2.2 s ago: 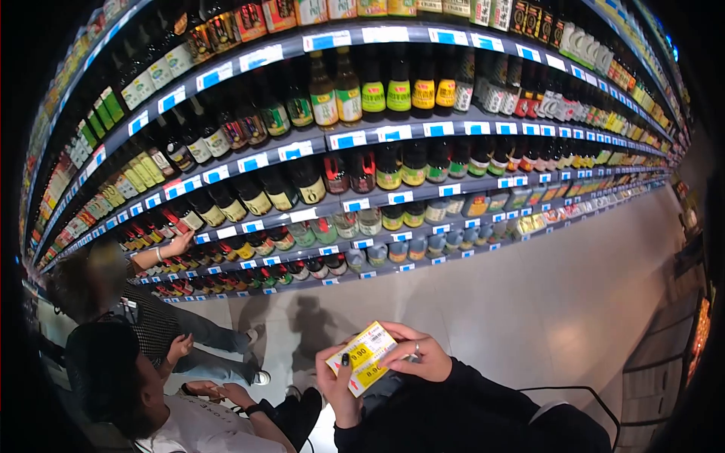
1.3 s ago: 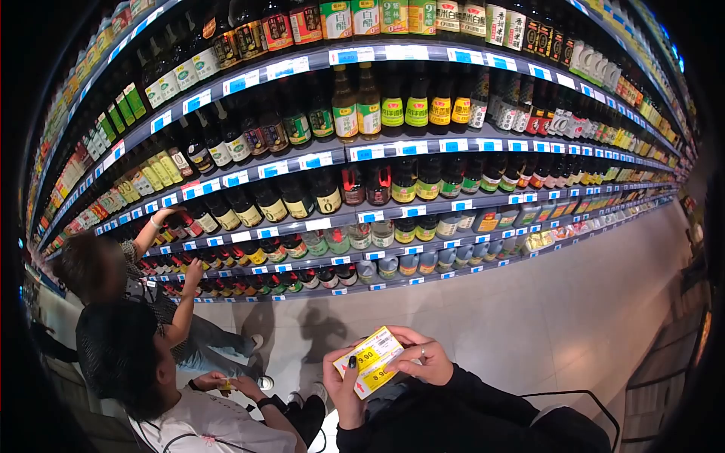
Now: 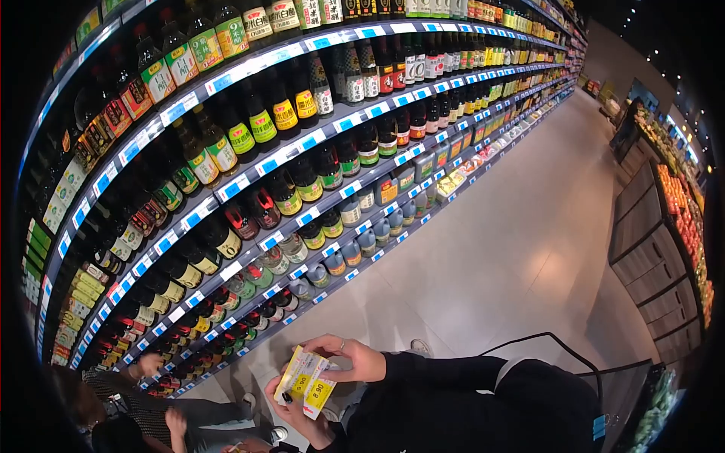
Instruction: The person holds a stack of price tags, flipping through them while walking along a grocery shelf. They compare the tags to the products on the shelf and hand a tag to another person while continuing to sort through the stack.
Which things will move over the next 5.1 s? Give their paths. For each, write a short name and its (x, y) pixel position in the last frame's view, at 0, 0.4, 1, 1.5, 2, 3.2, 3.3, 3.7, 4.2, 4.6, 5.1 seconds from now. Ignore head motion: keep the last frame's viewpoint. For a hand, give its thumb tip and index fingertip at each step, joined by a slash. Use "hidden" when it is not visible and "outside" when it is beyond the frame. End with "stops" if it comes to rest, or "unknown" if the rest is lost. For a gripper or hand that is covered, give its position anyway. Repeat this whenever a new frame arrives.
stack of yellow and white price tags: (306, 382) (307, 384) (312, 387) (313, 398) (317, 397) (317, 396) (317, 394) (315, 389) (310, 388) stops
left hand: (289, 397)/(281, 383) (288, 396)/(277, 381) (291, 393)/(269, 381) (307, 408)/(291, 397) (310, 409)/(304, 395) (320, 418)/(284, 386) (320, 419)/(284, 385) (320, 408)/(281, 380) (318, 402)/(275, 376) (317, 401)/(273, 377) (305, 400)/(272, 379)
right hand: (325, 377)/(306, 349) (324, 378)/(305, 348) (328, 382)/(308, 370) (338, 396)/(312, 375) (343, 401)/(313, 361) (345, 399)/(316, 361) (344, 398)/(315, 359) (341, 393)/(313, 353) unknown

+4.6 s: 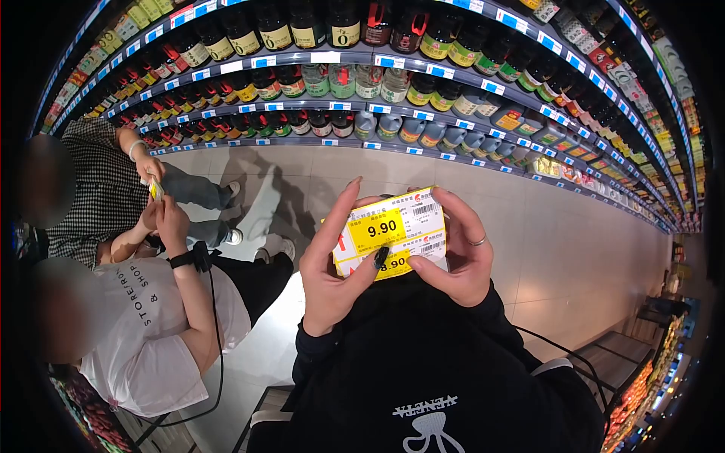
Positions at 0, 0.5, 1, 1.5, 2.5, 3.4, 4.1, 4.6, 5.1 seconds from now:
stack of yellow and white price tags: (390, 236) (384, 235) (386, 234) (386, 234) (382, 228) (392, 222) (386, 213) (388, 217) (391, 216)
left hand: (379, 257)/(353, 182) (365, 244)/(339, 183) (370, 243)/(334, 180) (373, 244)/(336, 195) (378, 240)/(349, 196) (384, 231)/(361, 190) (394, 240)/(359, 184) (364, 226)/(351, 177) (367, 224)/(353, 163)
right hand: (412, 265)/(433, 191) (409, 278)/(428, 187) (409, 283)/(433, 184) (410, 281)/(435, 184) (407, 271)/(430, 175) (431, 212)/(432, 188) (438, 227)/(441, 230) (437, 244)/(446, 250) (439, 247)/(439, 251)

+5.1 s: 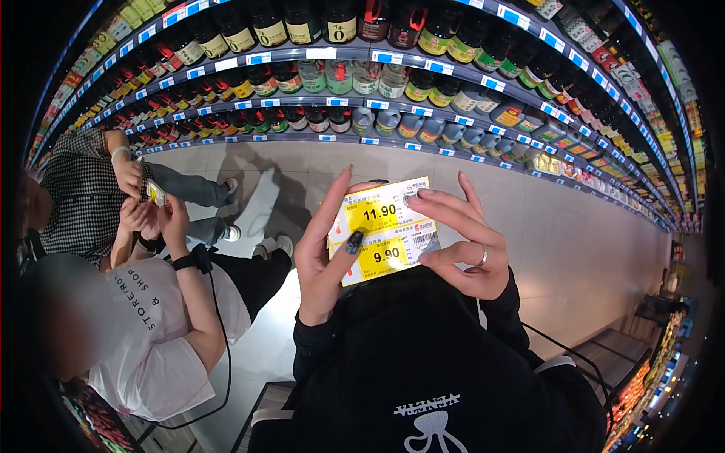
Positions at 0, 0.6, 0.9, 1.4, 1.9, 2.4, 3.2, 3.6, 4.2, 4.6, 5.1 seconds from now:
stack of yellow and white price tags: (383, 230) (378, 232) (383, 234) (385, 234) (382, 235) (383, 242) (378, 241) (372, 235) (359, 219) (350, 212) (337, 206)
left hand: (357, 239)/(344, 174) (358, 251)/(335, 176) (364, 253)/(335, 175) (373, 252)/(335, 185) (370, 261)/(348, 207) (363, 254)/(348, 203) (357, 256)/(342, 206) (343, 246)/(321, 198) (339, 255)/(321, 180) (339, 254)/(313, 172) (332, 236)/(313, 178)
right hand: (432, 259)/(432, 264) (427, 264)/(427, 265) (421, 245)/(417, 201) (426, 230)/(420, 208) (432, 248)/(424, 253) (432, 265)/(424, 267) (430, 261)/(421, 264) (421, 261)/(411, 259) (401, 248)/(408, 213) (392, 241)/(404, 186) (377, 209)/(366, 173)

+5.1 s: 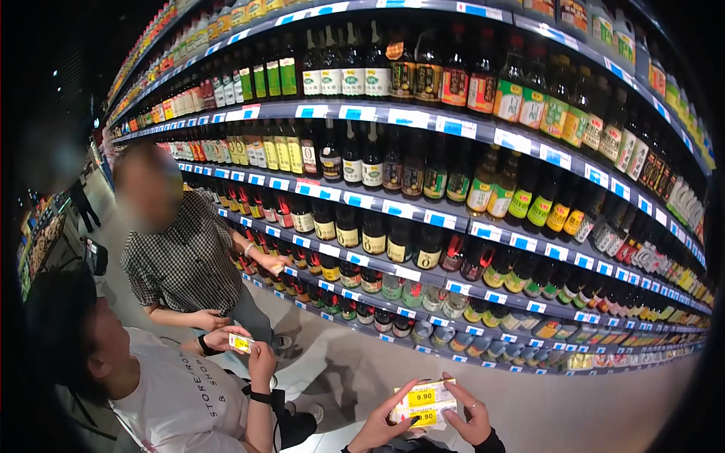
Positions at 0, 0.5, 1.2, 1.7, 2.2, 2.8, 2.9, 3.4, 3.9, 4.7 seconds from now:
stack of yellow and white price tags: (425, 405) (414, 410) (435, 434) outside outside outside hidden (118, 448) (88, 389) (67, 305)
left hand: (419, 420)/(414, 388) (411, 425)/(406, 390) (434, 440)/(425, 415) outside outside outside unknown
right hand: (446, 410)/(445, 391) (441, 407)/(439, 384) (464, 433)/(462, 415) outside outside unknown

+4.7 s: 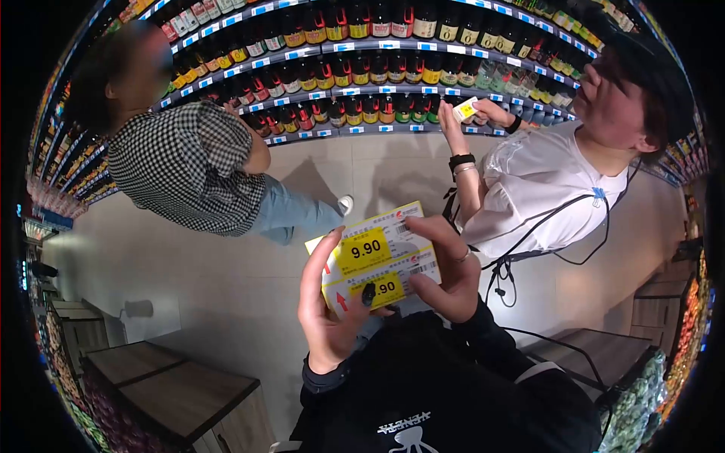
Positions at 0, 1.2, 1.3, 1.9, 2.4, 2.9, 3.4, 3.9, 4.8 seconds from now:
stack of yellow and white price tags: (376, 262) (345, 131) (345, 116) (304, 36) (308, 13) (309, 1) stops
left hand: (366, 294)/(334, 235) (348, 157)/(320, 118) (347, 139)/(320, 106) (300, 35)/(288, 34) (302, 8)/(298, 11) (308, 2)/(300, 2) (311, 3)/(303, 1) (313, 2)/(305, 1) (309, 1)/(297, 4)
right hand: (411, 283)/(409, 225) (365, 152)/(368, 106) (362, 133)/(365, 95) (316, 47)/(324, 31) (317, 23)/(326, 11) unknown

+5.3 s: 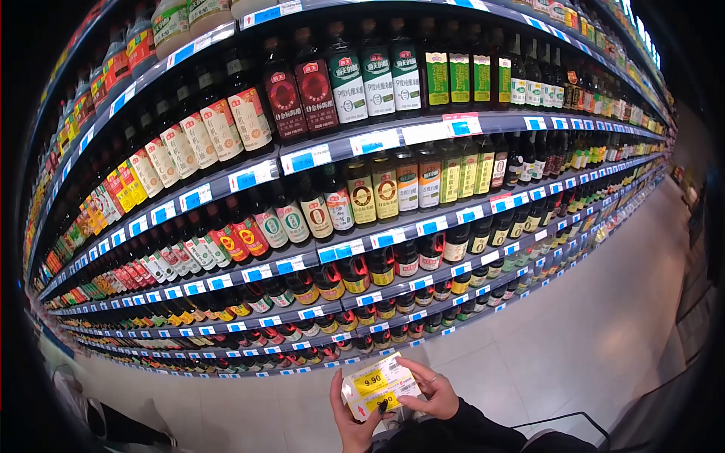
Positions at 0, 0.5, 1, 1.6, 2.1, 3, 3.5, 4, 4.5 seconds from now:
stack of yellow and white price tags: (379, 387) (374, 381) (377, 376) (412, 342) (421, 317) (435, 271) (439, 295) (429, 322) (424, 342)
left hand: (388, 407)/(342, 375) (382, 402)/(338, 370) (381, 397)/(338, 365) (412, 358)/(380, 325) (424, 331)/(393, 309) (435, 283)/(402, 260) (438, 315)/(399, 280) (429, 343)/(389, 304) (421, 362)/(381, 329)

